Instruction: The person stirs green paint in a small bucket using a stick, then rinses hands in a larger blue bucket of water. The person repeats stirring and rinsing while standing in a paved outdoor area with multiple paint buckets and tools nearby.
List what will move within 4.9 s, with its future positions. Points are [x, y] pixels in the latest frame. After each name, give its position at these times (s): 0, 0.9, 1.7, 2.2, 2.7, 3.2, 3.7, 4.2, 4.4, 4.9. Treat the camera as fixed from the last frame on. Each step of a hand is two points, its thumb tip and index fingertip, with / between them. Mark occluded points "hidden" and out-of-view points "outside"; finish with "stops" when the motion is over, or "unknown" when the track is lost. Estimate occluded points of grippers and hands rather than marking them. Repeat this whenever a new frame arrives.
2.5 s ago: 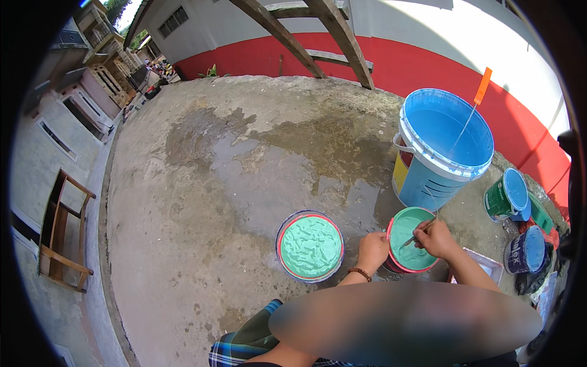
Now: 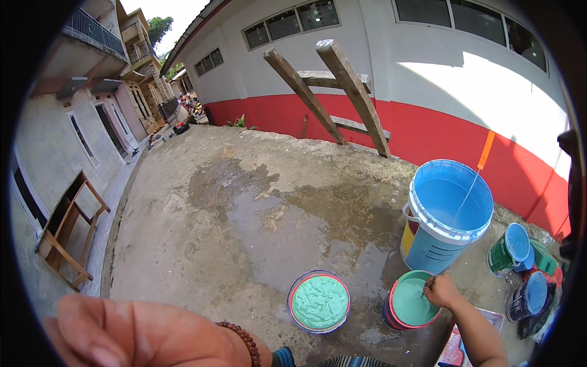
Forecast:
thin wooden stirring stick: [430, 285] [422, 295] [424, 291] [423, 284] [418, 297] [427, 289] [423, 281] [413, 294] [419, 290] [420, 281]
right hand: [425, 291]/[427, 289] [422, 297]/[423, 299] [420, 294]/[421, 295] [420, 289]/[421, 294] [419, 296]/[420, 298] [423, 293]/[425, 292] [417, 290]/[419, 292] [414, 298]/[415, 300] [416, 296]/[418, 297] [417, 291]/[419, 294]

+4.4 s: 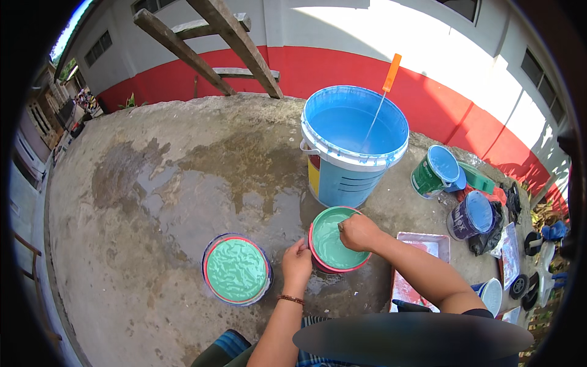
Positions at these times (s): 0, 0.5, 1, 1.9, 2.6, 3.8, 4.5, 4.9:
thin wooden stirring stick: [342, 228] [340, 219] [340, 229] [338, 233] [350, 216] [347, 231] [351, 217] [350, 214]
left hand: [307, 248]/[307, 238] outside/[509, 315] outside/[458, 323] [312, 252]/[313, 247] [319, 247]/[319, 242] [316, 251]/[315, 245] stops
right hand: [341, 236]/[344, 236] [340, 230]/[343, 233] [340, 233]/[344, 234] [338, 235]/[338, 235] [348, 223]/[348, 224] [342, 234]/[344, 236] [344, 231]/[347, 233] [343, 226]/[343, 228]

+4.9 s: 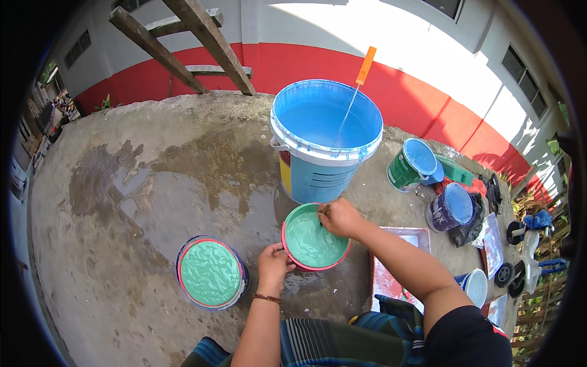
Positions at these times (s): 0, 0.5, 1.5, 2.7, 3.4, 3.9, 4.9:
thin wooden stirring stick: [324, 211] [313, 229] [322, 219] [330, 228] [333, 211] [322, 236] [320, 238]
left hand: [288, 252]/[286, 246] [287, 251]/[286, 246] [288, 251]/[287, 246] [297, 283]/[289, 255] [306, 281]/[296, 251] [307, 283]/[296, 252] [301, 289]/[289, 257]
right hand: [317, 224]/[317, 225] [314, 233]/[312, 234] [322, 225]/[322, 225] [322, 234]/[327, 234] [323, 226]/[323, 227] [320, 233]/[320, 235] [320, 238]/[323, 240]

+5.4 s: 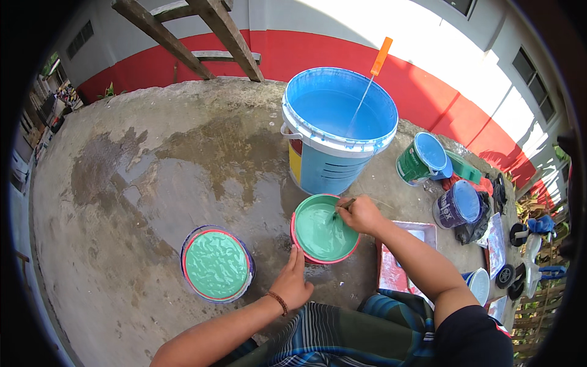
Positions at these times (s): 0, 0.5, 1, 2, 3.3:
thin wooden stirring stick: [345, 206] [333, 235] [344, 207] [335, 216] [339, 225]
right hand: [334, 223]/[333, 221] [327, 233]/[326, 236] [333, 225]/[332, 225] [332, 223]/[331, 222] [329, 232]/[332, 233]

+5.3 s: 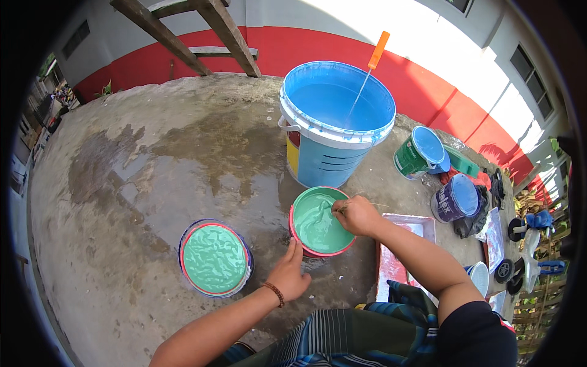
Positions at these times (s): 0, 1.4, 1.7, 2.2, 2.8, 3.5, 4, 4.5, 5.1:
thin wooden stirring stick: [343, 208] [322, 218] [324, 220] [336, 218] [343, 204] [373, 203] stops
right hand: [330, 222]/[332, 223] [323, 228]/[322, 227] [323, 223]/[324, 224] [326, 225]/[326, 223] [331, 214]/[332, 214] [404, 226]/[407, 225] [350, 98]/[331, 110] [324, 130]/[320, 131] [328, 134]/[326, 135]

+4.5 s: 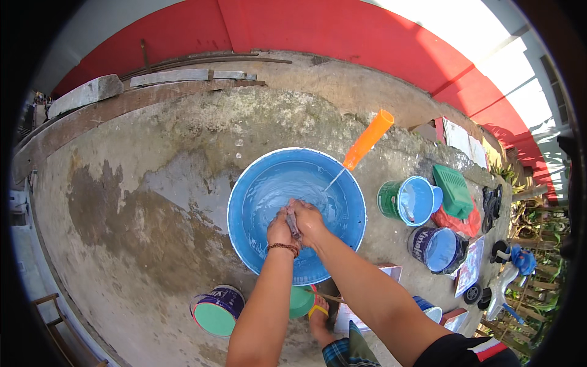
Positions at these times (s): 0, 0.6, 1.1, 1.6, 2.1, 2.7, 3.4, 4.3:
left hand: [283, 210]/[288, 209] [285, 214]/[291, 211] [277, 212]/[293, 205] [269, 251]/[290, 241] [271, 301]/[280, 292] [283, 241]/[286, 232] [258, 224]/[280, 222] [281, 299]/[286, 292]
right hand: [291, 206]/[288, 203] [295, 212]/[293, 214] [314, 201]/[305, 207] [320, 227]/[309, 247] [299, 291]/[289, 294] [310, 219]/[304, 222] [321, 203]/[307, 216] [296, 297]/[291, 294]

